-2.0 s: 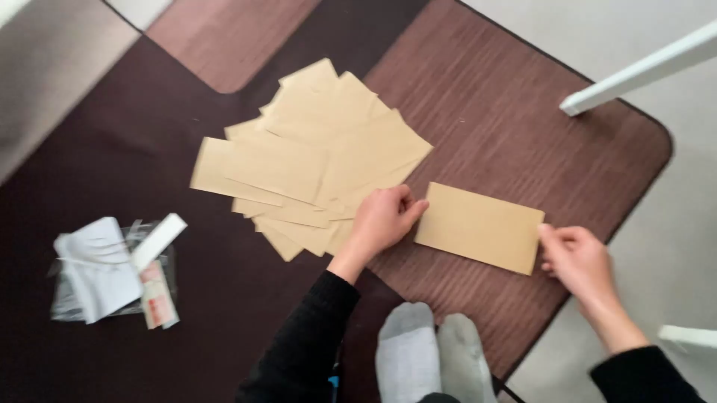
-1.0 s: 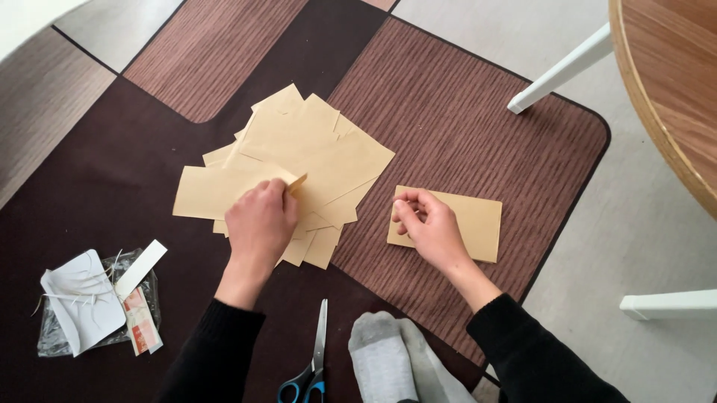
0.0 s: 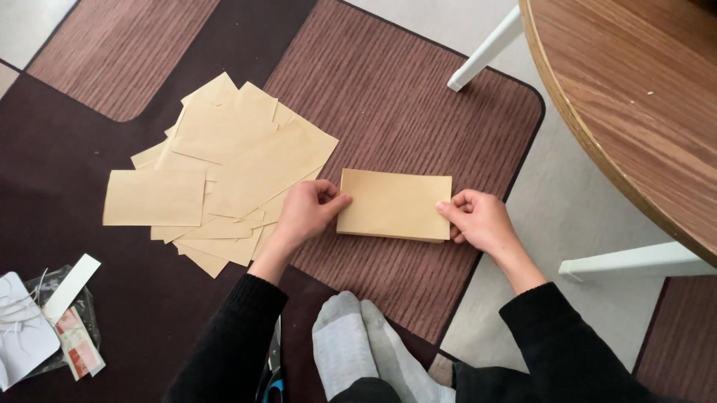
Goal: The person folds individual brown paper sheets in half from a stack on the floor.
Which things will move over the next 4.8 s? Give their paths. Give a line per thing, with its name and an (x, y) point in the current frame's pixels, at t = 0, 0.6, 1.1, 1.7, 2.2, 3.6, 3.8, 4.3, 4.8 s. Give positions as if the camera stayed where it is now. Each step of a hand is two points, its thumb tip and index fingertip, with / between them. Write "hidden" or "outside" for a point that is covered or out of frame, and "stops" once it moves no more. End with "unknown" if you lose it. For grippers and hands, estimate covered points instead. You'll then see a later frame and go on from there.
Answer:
brown paper envelope: (394, 205) (391, 207) (435, 246) (405, 239) stops
brown paper envelope: (272, 168) (272, 168) (272, 168) (272, 168) (272, 168) (272, 168) (247, 196) (174, 196) (326, 230)
left hand: (348, 202)/(338, 205) (349, 206)/(337, 210) (375, 239)/(377, 228) (481, 316)/(500, 290) (372, 270)/(396, 193) (243, 220)/(216, 194) (248, 220)/(222, 196) (209, 202)/(213, 202) (286, 206)/(287, 211)
right hand: (443, 208)/(449, 212) (438, 213)/(446, 220) (482, 250)/(489, 241) (532, 290)/(522, 261) (435, 278)/(446, 197) (296, 217)/(295, 199) (291, 215)/(289, 196) (323, 191)/(342, 157) (395, 201)/(395, 197)

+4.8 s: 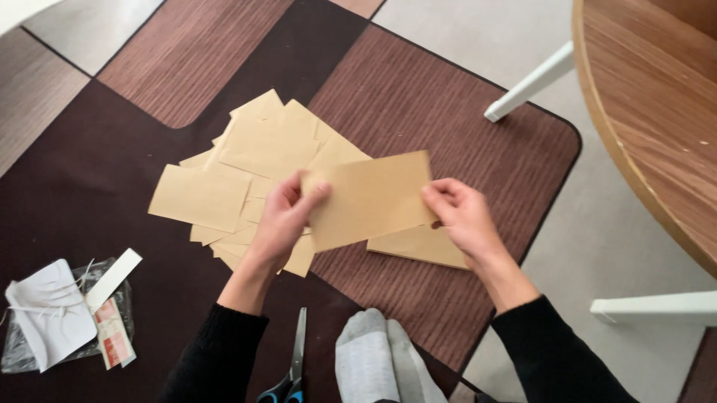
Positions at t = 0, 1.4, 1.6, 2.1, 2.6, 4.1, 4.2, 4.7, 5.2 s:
brown paper envelope: (370, 199) (428, 226) (430, 227) (418, 238) (418, 238) (418, 238) (418, 238) hidden hidden
brown paper envelope: (199, 197) (199, 197) (199, 197) (199, 197) (201, 190) (419, 212) (426, 218) (427, 224) (428, 224)
left hand: (326, 183)/(326, 189) (382, 222)/(370, 226) (381, 214)/(367, 220) (358, 223)/(357, 219) (245, 209)/(215, 186) (364, 213)/(360, 215) (374, 219)/(365, 221) (381, 227)/(370, 230) (380, 228)/(369, 231)
right hand: (424, 191)/(423, 188) (468, 243)/(477, 249) (474, 240)/(482, 245) (485, 239)/(485, 239) (311, 228)/(300, 214) (466, 221)/(469, 224) (474, 225)/(478, 230) (472, 230)/(478, 241) (469, 234)/(480, 244)

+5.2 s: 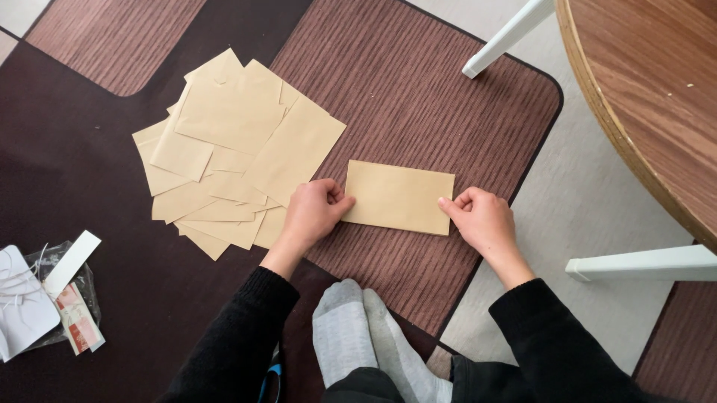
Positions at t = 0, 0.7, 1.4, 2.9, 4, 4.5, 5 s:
brown paper envelope: (398, 197) (380, 194) (380, 194) hidden hidden hidden hidden
brown paper envelope: (297, 151) (301, 148) (274, 160) (398, 195) (395, 202) stops
brown paper envelope: (231, 115) (231, 115) (231, 115) (231, 115) (231, 115) (237, 121) (234, 144)
left hand: (351, 204)/(340, 207) (298, 194)/(279, 164) (237, 193)/(241, 187) (351, 194)/(342, 199) (269, 165)/(251, 142) (274, 167)/(261, 147) (246, 168)/(250, 167)
right hand: (445, 205)/(457, 215) (396, 189)/(397, 192) (297, 179)/(330, 136) (445, 211)/(454, 219) (363, 189)/(366, 187) (286, 214)/(280, 191) (320, 162)/(332, 134)

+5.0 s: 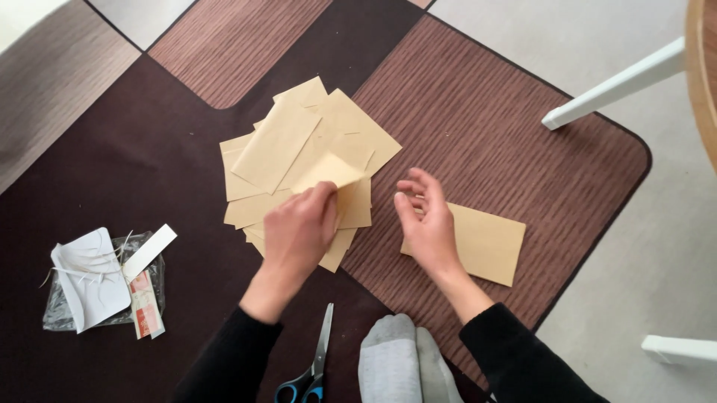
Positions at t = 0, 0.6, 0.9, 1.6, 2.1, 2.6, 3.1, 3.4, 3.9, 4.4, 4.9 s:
brown paper envelope: (329, 175) (460, 215) (485, 238) (488, 248) (480, 254) (480, 254) (480, 254) (480, 254) (480, 254) hidden hidden
brown paper envelope: (350, 153) (350, 153) (350, 153) (350, 153) (350, 153) (336, 193) (339, 182) (351, 214) (467, 234) (491, 247) (489, 246)
left hand: (331, 196)/(334, 195) (388, 209)/(388, 212) (417, 235)/(406, 237) (423, 240)/(410, 242) (399, 230)/(388, 231) (341, 235)/(322, 197) (310, 219)/(312, 212) (318, 212)/(320, 200) (394, 221)/(387, 226) (426, 237)/(411, 239) (430, 237)/(413, 239)
right hand: (399, 199)/(413, 172) (505, 228)/(500, 235) (525, 252)/(528, 258) (519, 263)/(528, 273) (531, 255)/(540, 266) (368, 243)/(360, 223) (367, 217)/(381, 185) (389, 210)/(401, 169) (505, 236)/(505, 236) (525, 257)/(532, 267) (523, 257)/(530, 268)

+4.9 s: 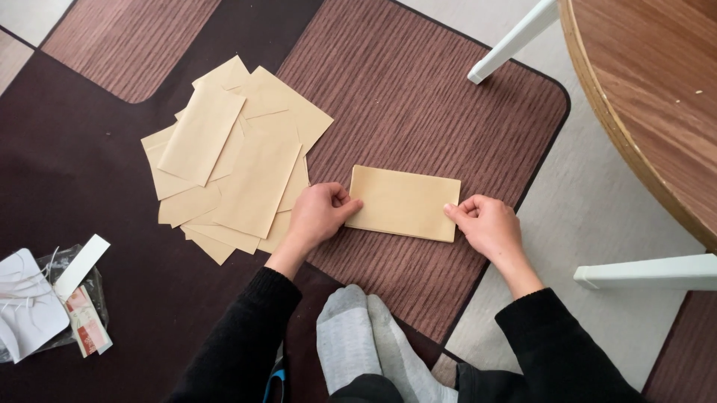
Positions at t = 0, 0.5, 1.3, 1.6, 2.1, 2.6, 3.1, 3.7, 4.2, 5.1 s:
brown paper envelope: (202, 135) (202, 135) (210, 143) (207, 139) (299, 193) (358, 186) (400, 190) (408, 206) (408, 207) (389, 212)
left hand: (360, 206)/(346, 211) (337, 201)/(322, 191) (222, 187)/(204, 165) (207, 179)/(204, 185) (261, 175)/(245, 153) (321, 204)/(318, 201) (344, 203)/(341, 197) (362, 216)/(349, 220) (362, 217)/(349, 220) (361, 246)/(382, 166)
right hand: (450, 211)/(459, 221) (470, 203)/(475, 207) (263, 239)/(259, 213) (240, 213)/(244, 189) (343, 198)/(343, 180) (396, 217)/(398, 209) (445, 210)/(444, 207) (459, 223)/(463, 229) (454, 228)/(466, 234) (435, 253)/(443, 177)

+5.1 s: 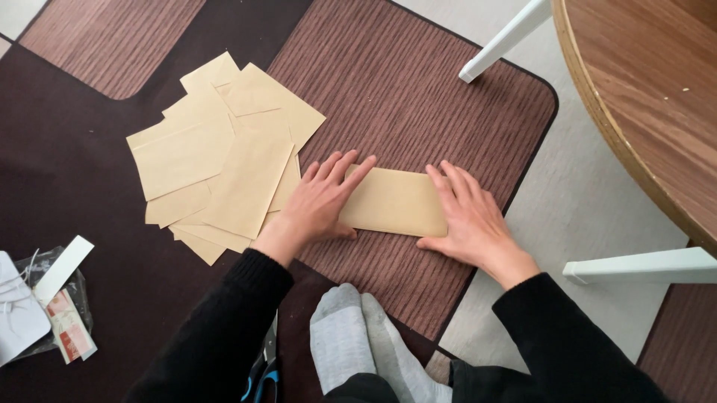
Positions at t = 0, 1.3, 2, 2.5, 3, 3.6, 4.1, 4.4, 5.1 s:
brown paper envelope: (249, 185) (249, 185) (249, 179) (282, 188) (345, 182) (403, 188) (399, 194) stops
left hand: (349, 238)/(371, 156) (300, 197)/(292, 170) (224, 212)/(200, 198) (223, 198)/(227, 184) (273, 195)/(272, 193) (348, 193)/(340, 198) (352, 197)/(341, 202) (352, 197)/(341, 203) (332, 213)/(322, 210)
right hand: (424, 244)/(432, 167) (440, 191)/(448, 172) (273, 218)/(267, 197) (328, 186)/(353, 102) (384, 186)/(382, 184) (455, 191)/(458, 194) (445, 199)/(454, 209) (444, 199)/(454, 210) (460, 188)/(471, 193)

